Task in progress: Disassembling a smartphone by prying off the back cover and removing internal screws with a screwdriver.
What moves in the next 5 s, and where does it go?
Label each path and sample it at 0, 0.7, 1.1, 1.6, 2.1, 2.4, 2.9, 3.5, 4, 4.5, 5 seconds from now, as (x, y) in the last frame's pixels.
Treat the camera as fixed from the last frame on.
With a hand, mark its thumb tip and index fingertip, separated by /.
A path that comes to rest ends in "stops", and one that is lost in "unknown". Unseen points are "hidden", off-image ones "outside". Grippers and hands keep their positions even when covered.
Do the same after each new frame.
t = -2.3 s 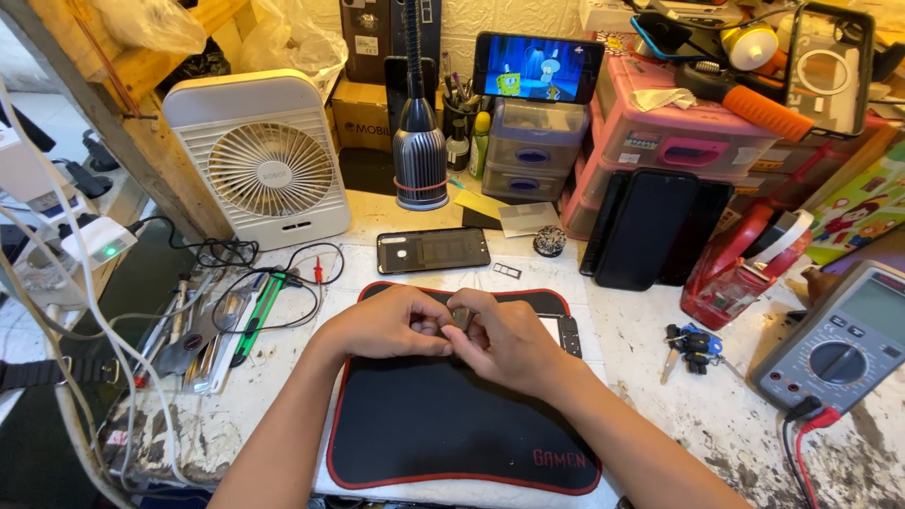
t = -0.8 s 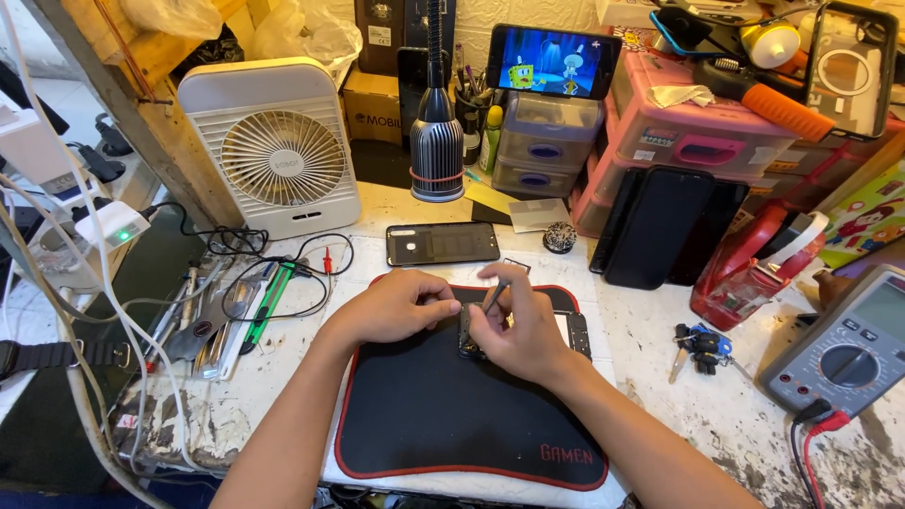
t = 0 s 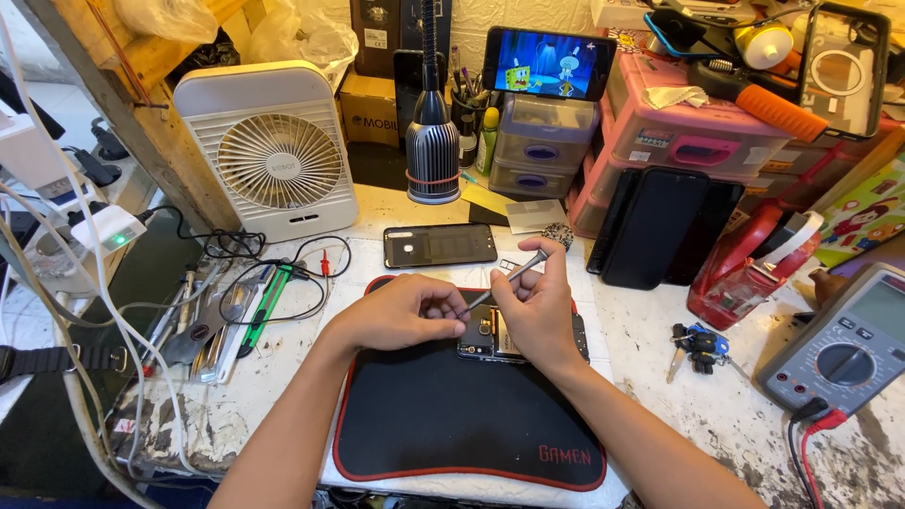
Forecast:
slim silver precision screwdriver: (506, 279) (544, 279) (511, 300) (505, 306) (502, 312) (502, 314) (502, 315) (505, 312) (524, 277) stops
left hand: (459, 332)/(465, 325) (441, 290)/(435, 301) (432, 279)/(416, 302) (431, 282)/(414, 308) (433, 286)/(414, 312) (434, 288)/(412, 315) (437, 291)/(413, 317) (465, 364)/(472, 296) (467, 363)/(475, 298) (465, 365)/(472, 305) (466, 364)/(473, 305)
right hand: (499, 274)/(520, 248) (516, 275)/(545, 255) (498, 305)/(502, 292) (491, 308)/(495, 294) (490, 309)/(490, 298) (486, 309)/(489, 302) (486, 316)/(490, 301) (492, 310)/(493, 296) (509, 280)/(520, 267) stops

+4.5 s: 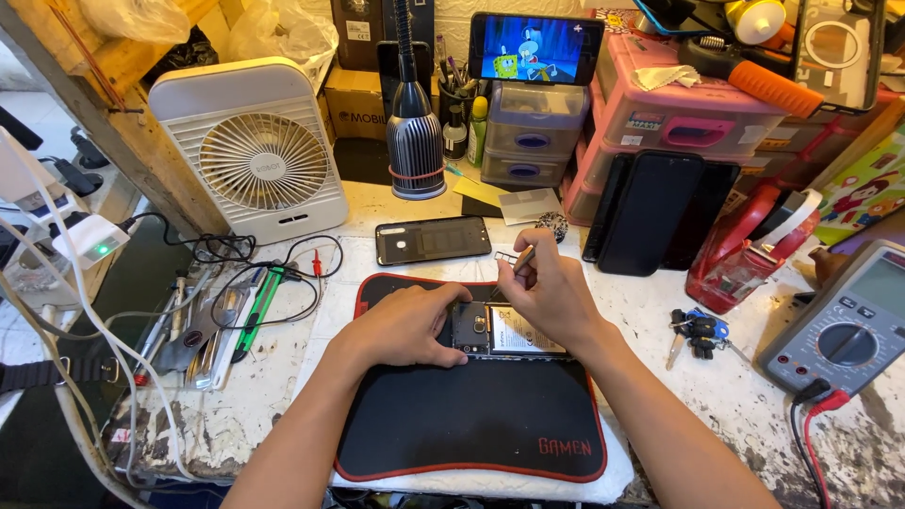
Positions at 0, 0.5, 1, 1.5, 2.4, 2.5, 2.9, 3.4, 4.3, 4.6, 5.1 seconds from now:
left hand: (460, 361)/(466, 301) (461, 360)/(466, 300) (462, 362)/(469, 300) (462, 360)/(467, 299) (466, 360)/(472, 300) (471, 354)/(474, 308) (472, 330)/(478, 316) (472, 332)/(476, 323) (402, 294)/(406, 291) (456, 316)/(445, 296) (449, 365)/(449, 300)
right hand: (500, 265)/(516, 251) (500, 269)/(515, 255) (509, 264)/(522, 250) (498, 272)/(510, 256) (510, 265)/(521, 243) (508, 266)/(521, 244) (515, 258)/(528, 235) (517, 254)/(532, 232) (520, 263)/(533, 242) (519, 262)/(531, 242) (499, 269)/(516, 251)

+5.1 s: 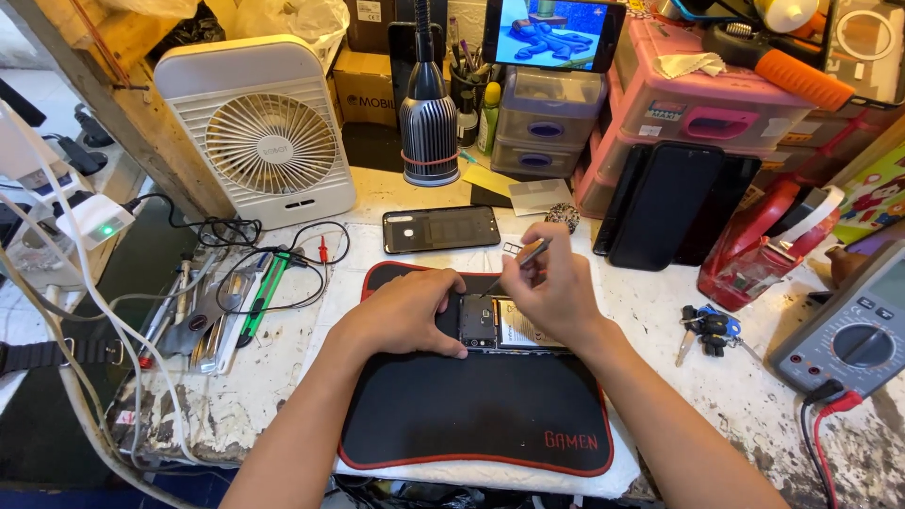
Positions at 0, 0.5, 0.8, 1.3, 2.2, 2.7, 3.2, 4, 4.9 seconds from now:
slim silver precision screwdriver: (526, 259) (518, 272) (510, 280) (501, 289) (504, 286) (504, 278) (508, 285) (520, 265) (503, 264)
left hand: (456, 355)/(457, 289) (456, 356)/(456, 295) (456, 355)/(456, 294) (457, 354)/(457, 294) (471, 316)/(461, 292) (466, 303)/(472, 296) (477, 319)/(484, 303) (474, 312)/(479, 298) (443, 289)/(442, 299)
right hand: (509, 260)/(527, 241) (508, 276)/(510, 263) (498, 279)/(503, 266) (496, 305)/(484, 276) (497, 299)/(484, 273) (498, 295)/(493, 265) (492, 296)/(503, 268) (508, 264)/(524, 235) (489, 262)/(511, 232)

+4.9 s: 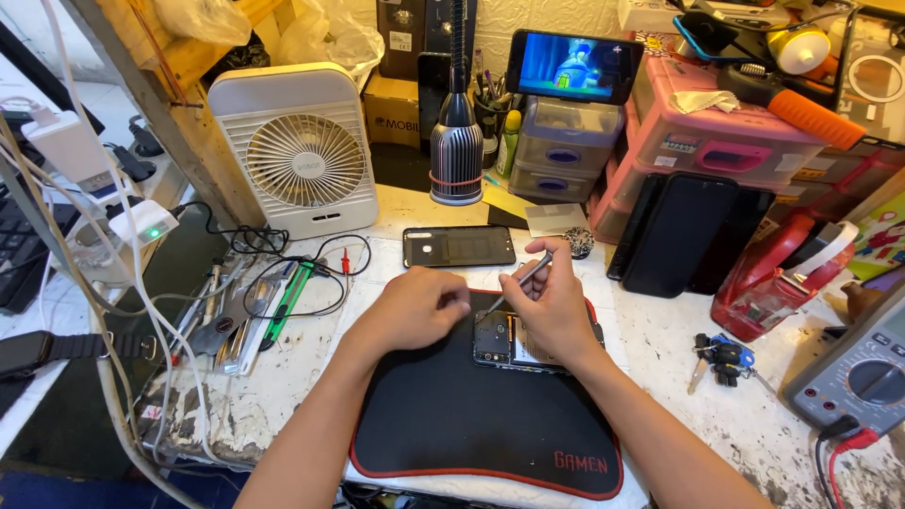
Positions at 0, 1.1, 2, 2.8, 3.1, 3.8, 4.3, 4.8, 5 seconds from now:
slim silver precision screwdriver: (519, 283) (481, 290) hidden hidden hidden (502, 282) (523, 273) (515, 282) (513, 282)
left hand: (461, 304)/(459, 314) (435, 296)/(432, 299) (484, 367)/(467, 323) (454, 297)/(461, 301) (457, 298)/(464, 300) (465, 314)/(473, 308) (473, 324)/(481, 303) (466, 308)/(473, 299) (467, 308)/(474, 298)
right hand: (506, 280)/(528, 252) (467, 285)/(476, 268) (484, 307)/(475, 283) (486, 295)/(489, 269) (482, 298)/(488, 264) (494, 297)/(493, 265) (508, 292)/(517, 254) (507, 287)/(520, 257) (509, 283)/(522, 253)

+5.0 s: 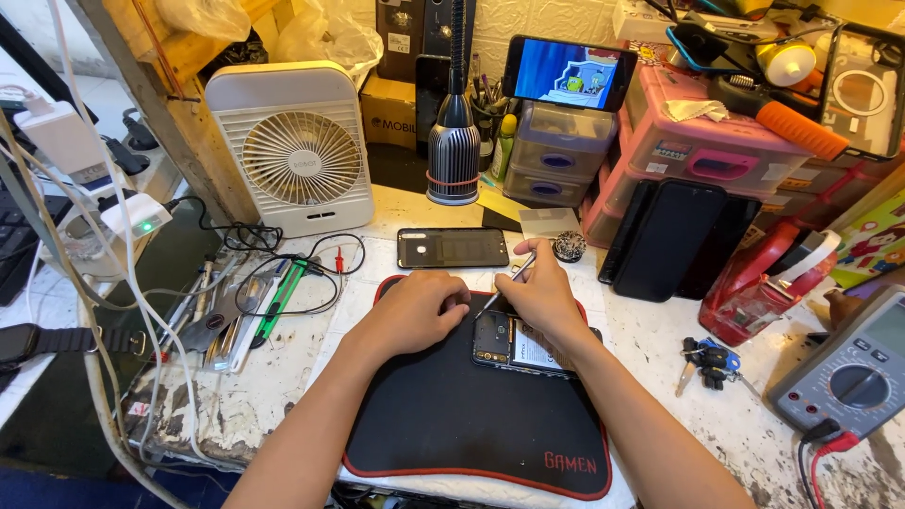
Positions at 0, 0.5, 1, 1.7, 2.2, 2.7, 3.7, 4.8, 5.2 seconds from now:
slim silver precision screwdriver: (508, 284) (513, 283) (516, 279) (523, 259) (532, 288) stops
left hand: (462, 308)/(469, 298) (461, 310)/(468, 302) (471, 330)/(478, 306) (465, 270)/(464, 275) (470, 310)/(468, 296) (485, 373)/(485, 308) (485, 374)/(489, 308) (484, 320)/(484, 324) (487, 315)/(489, 319)
right hand: (503, 285)/(516, 256) (514, 290)/(519, 257) (517, 283)/(524, 251) (526, 252)/(535, 244) (529, 277)/(538, 257) (524, 279)/(529, 263) (527, 278)/(532, 262) (534, 270)/(553, 255) (533, 269)/(553, 255)

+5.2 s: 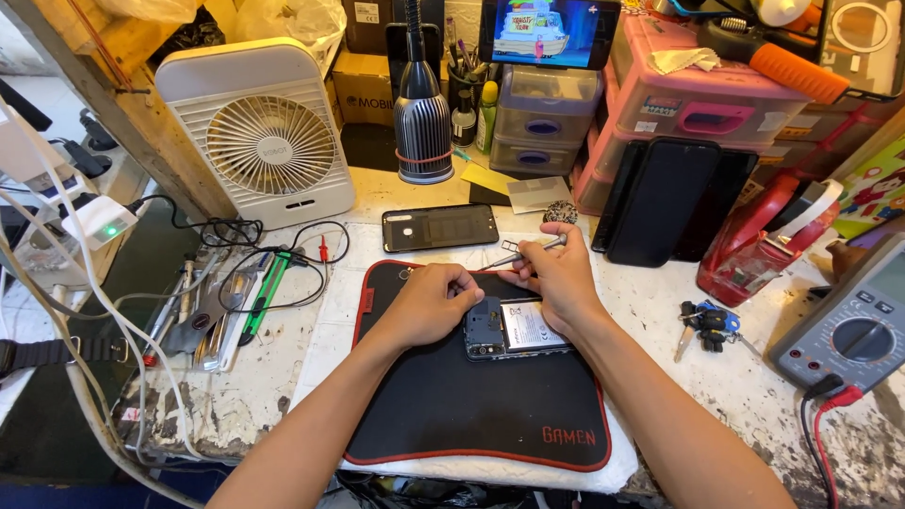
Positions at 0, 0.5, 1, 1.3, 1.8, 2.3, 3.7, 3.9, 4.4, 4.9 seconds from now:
slim silver precision screwdriver: (519, 257) (520, 256) (520, 287) (512, 294) (506, 305) stops
right hand: (521, 244)/(542, 227) (523, 244)/(542, 228) (507, 304)/(506, 278) (502, 304)/(494, 276) (495, 312)/(495, 293) (497, 314)/(497, 287) (494, 312)/(490, 284) stops

